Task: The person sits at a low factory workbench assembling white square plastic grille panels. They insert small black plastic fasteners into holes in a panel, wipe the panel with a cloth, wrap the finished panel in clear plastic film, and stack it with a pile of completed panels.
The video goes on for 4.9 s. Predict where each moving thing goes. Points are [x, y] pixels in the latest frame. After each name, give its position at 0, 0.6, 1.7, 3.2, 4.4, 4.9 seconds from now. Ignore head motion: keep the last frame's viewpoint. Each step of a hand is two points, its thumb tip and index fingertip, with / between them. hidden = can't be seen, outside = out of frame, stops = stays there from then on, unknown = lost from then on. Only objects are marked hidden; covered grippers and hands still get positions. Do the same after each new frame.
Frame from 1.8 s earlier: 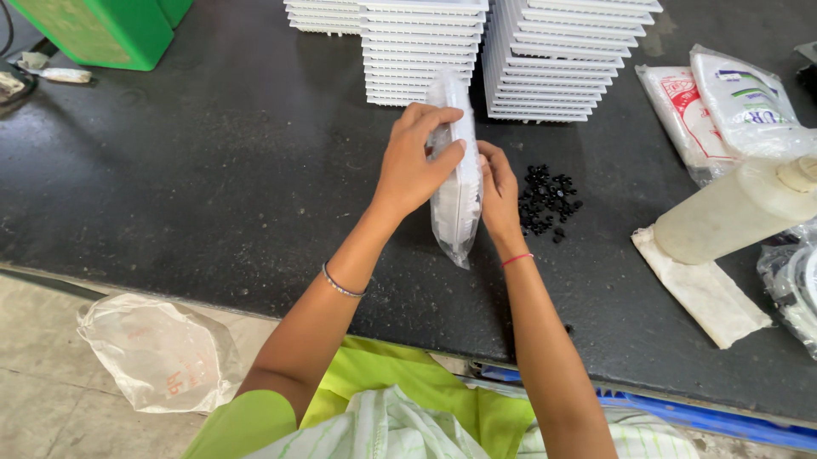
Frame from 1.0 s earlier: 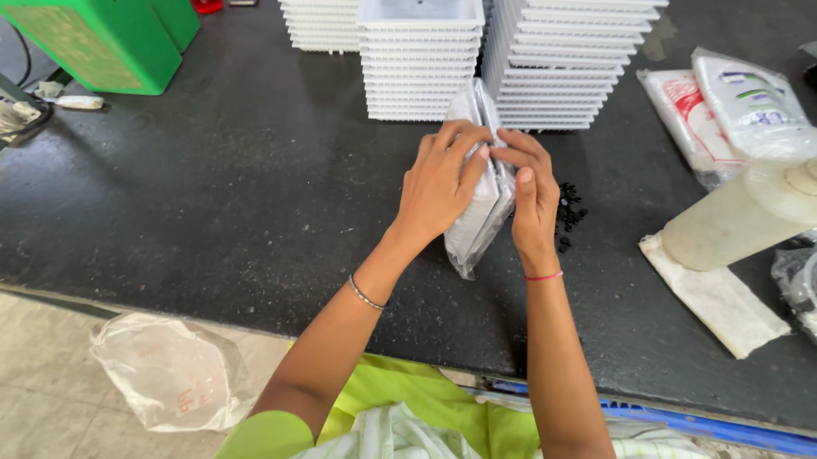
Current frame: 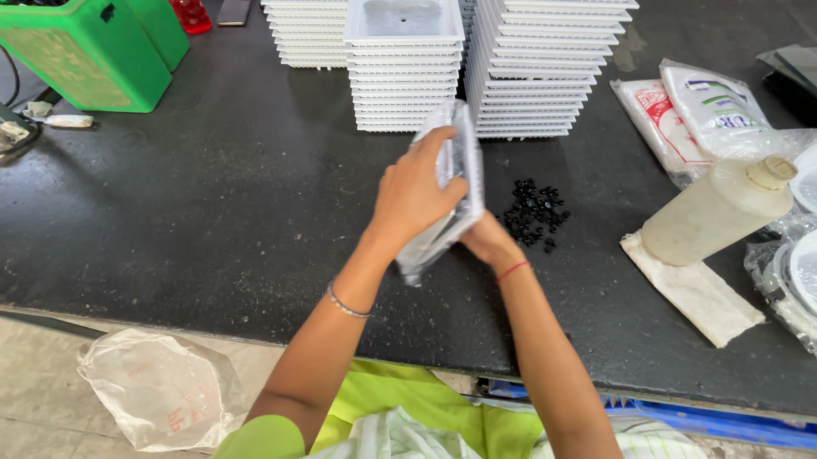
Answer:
white square ribbed panel: [437, 194] [377, 209] [386, 206] [382, 209] [390, 210] [385, 202]
white square ribbed panel: [467, 189] [427, 206] hidden hidden hidden hidden
clear plastic wrapper bag: [443, 195] [387, 208] [401, 205] [399, 204] [392, 208] [392, 202]
left hand: [458, 182]/[450, 131] [414, 223]/[414, 158] [429, 226]/[428, 175] [425, 171]/[426, 185] [407, 156]/[415, 168] [391, 152]/[400, 163]
right hand: [459, 194]/[440, 195] [471, 181]/[462, 180] [453, 187]/[480, 154] [458, 209]/[452, 188] [458, 250]/[462, 244] [458, 248]/[456, 242]

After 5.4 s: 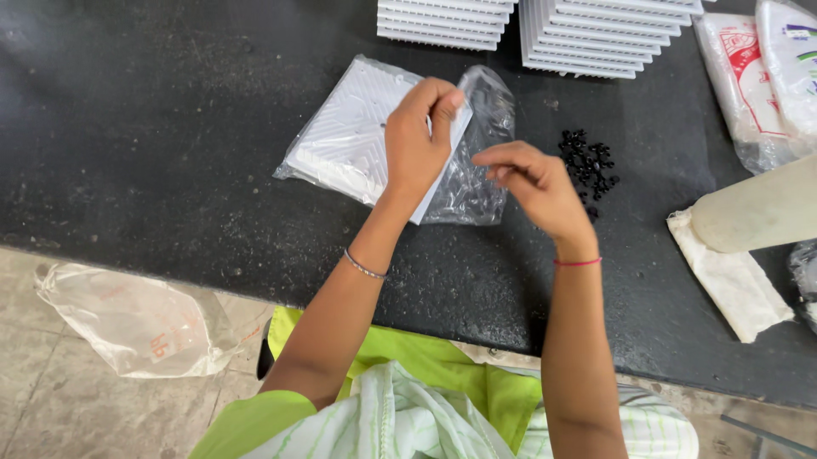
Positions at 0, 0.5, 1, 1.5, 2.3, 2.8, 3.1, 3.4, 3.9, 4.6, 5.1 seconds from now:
white square ribbed panel: [374, 138] [393, 135] [432, 157] [452, 152] [451, 154] [460, 131] [470, 123] [489, 104] [502, 108] [513, 125] [523, 134]
clear plastic wrapper bag: [402, 144] [412, 144] [440, 156] [384, 130] [374, 146] [302, 88] [348, 88] [365, 86] [66, 249] hidden hidden
left hand: [458, 92]/[454, 100] [327, 97]/[328, 95] [368, 124]/[361, 133] [324, 115]/[300, 106] [383, 128]/[381, 116] [255, 94]/[229, 76] [371, 114]/[304, 87] [347, 108]/[320, 92] [54, 291]/[30, 265] [247, 270]/[240, 263] [256, 252]/[242, 246]
right hand: [505, 180]/[482, 167] [468, 171]/[458, 164] [502, 163]/[499, 162] [524, 158]/[521, 158] [520, 158]/[518, 158] [521, 152]/[519, 153] [531, 147]/[527, 148] [548, 132]/[544, 132] [563, 130]/[551, 137] [578, 144]/[575, 146] [587, 154]/[583, 156]

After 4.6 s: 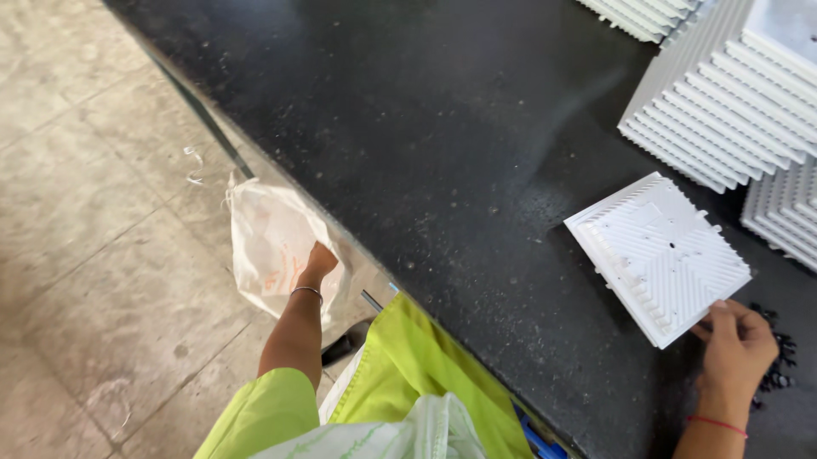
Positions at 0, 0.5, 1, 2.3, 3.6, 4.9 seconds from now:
white square ribbed panel: [661, 254] [667, 268] [661, 268] [612, 228] [628, 259] [635, 261]
left hand: [341, 240]/[338, 230] [355, 229]/[345, 217] [338, 208]/[336, 194] [537, 94]/[536, 68] [572, 208]/[567, 199] [559, 197]/[564, 187]
right hand: [721, 308]/[715, 308] [727, 323]/[719, 321] [723, 321]/[715, 319] [731, 292]/[730, 288] [692, 300]/[684, 289] [782, 338]/[783, 330]

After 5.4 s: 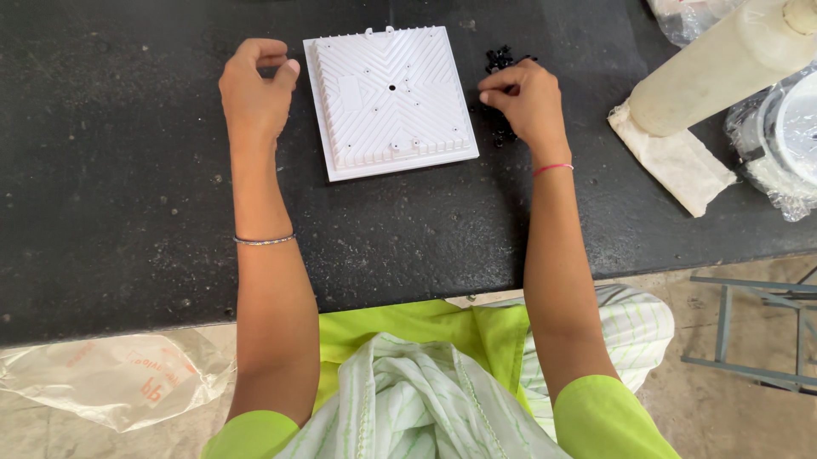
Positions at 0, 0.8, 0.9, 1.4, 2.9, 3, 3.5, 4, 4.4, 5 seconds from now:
left hand: [292, 66]/[281, 48] [293, 64]/[286, 49] [294, 64]/[286, 49] [293, 64]/[285, 48] [311, 44]/[298, 32] [312, 42]/[299, 31] [312, 44]/[299, 32] [307, 48]/[296, 37] [307, 49]/[294, 37] [313, 46]/[301, 35]
right hand: [486, 97]/[486, 81] [499, 100]/[505, 87] [499, 97]/[505, 85] [501, 101]/[499, 84] [430, 83]/[419, 65] [431, 84]/[420, 65] [431, 83]/[420, 61] [439, 83]/[417, 73] [455, 102]/[417, 80] [467, 116]/[422, 77]

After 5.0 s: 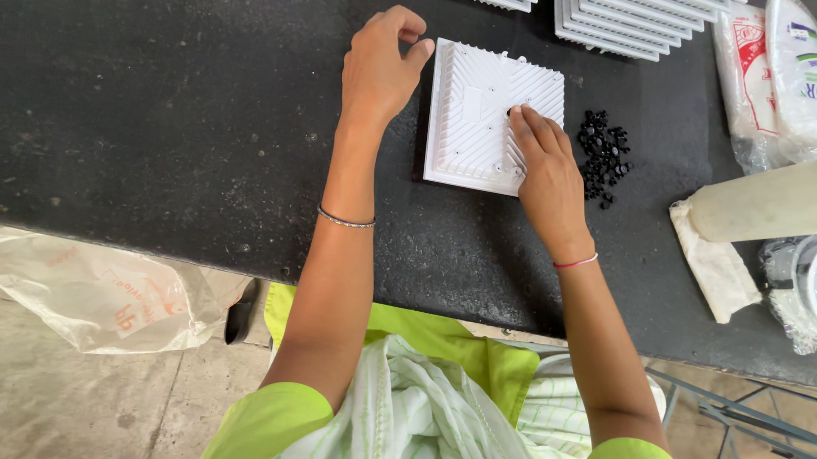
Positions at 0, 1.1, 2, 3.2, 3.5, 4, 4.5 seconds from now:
white square ribbed panel: [495, 119] [495, 119] [495, 119] [513, 124] [514, 124] [555, 74] [565, 64]
small black plastic fastener: [509, 112] [502, 113] [493, 110] [503, 114] [503, 113] [545, 79] [535, 76]
left hand: [425, 44]/[417, 29] [418, 50]/[410, 35] [415, 58]/[408, 42] [417, 64]/[418, 50] [436, 75]/[429, 53] [467, 47]/outside [463, 67]/outside
right hand: [540, 160]/[516, 110] [529, 124]/[505, 122] [522, 138]/[492, 119] [572, 127]/[556, 131] [564, 130]/[551, 138] [576, 119]/[567, 109] [580, 111]/[581, 89]

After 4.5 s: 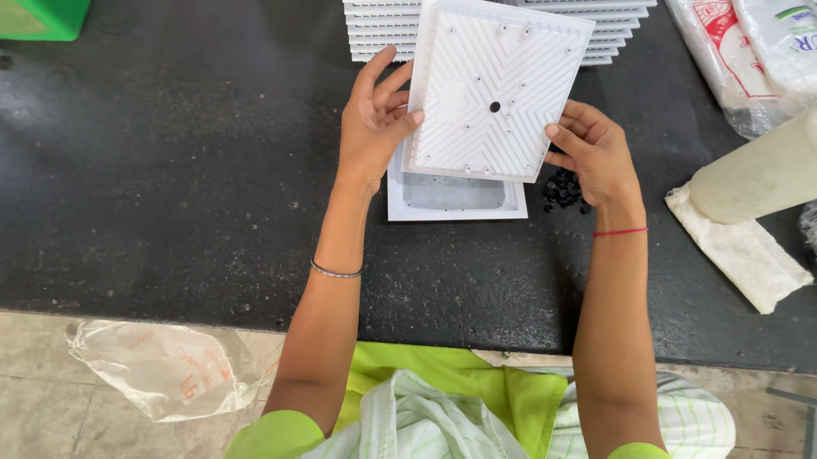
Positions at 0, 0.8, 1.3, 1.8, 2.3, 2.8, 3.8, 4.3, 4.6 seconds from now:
white square ribbed panel: [495, 94] [467, 96] [426, 89] [382, 69] [377, 62] stops
small black plastic fastener: [495, 107] [463, 98] [430, 92] [386, 68] stops
left hand: [422, 117]/[393, 49] [365, 70]/[405, 75] [339, 73]/[382, 59] [276, 89]/[317, 52] [270, 96]/[306, 56] [273, 92]/[311, 53] [279, 81]/[310, 51] [278, 81]/[309, 54] [279, 82]/[304, 58]
right hand: [553, 125]/[551, 106] [520, 146]/[509, 139] [499, 152]/[491, 127] [544, 124]/[540, 106] [539, 127]/[530, 115] [538, 127]/[529, 117] [535, 132]/[523, 123] [534, 133]/[520, 126] [532, 134]/[519, 128]

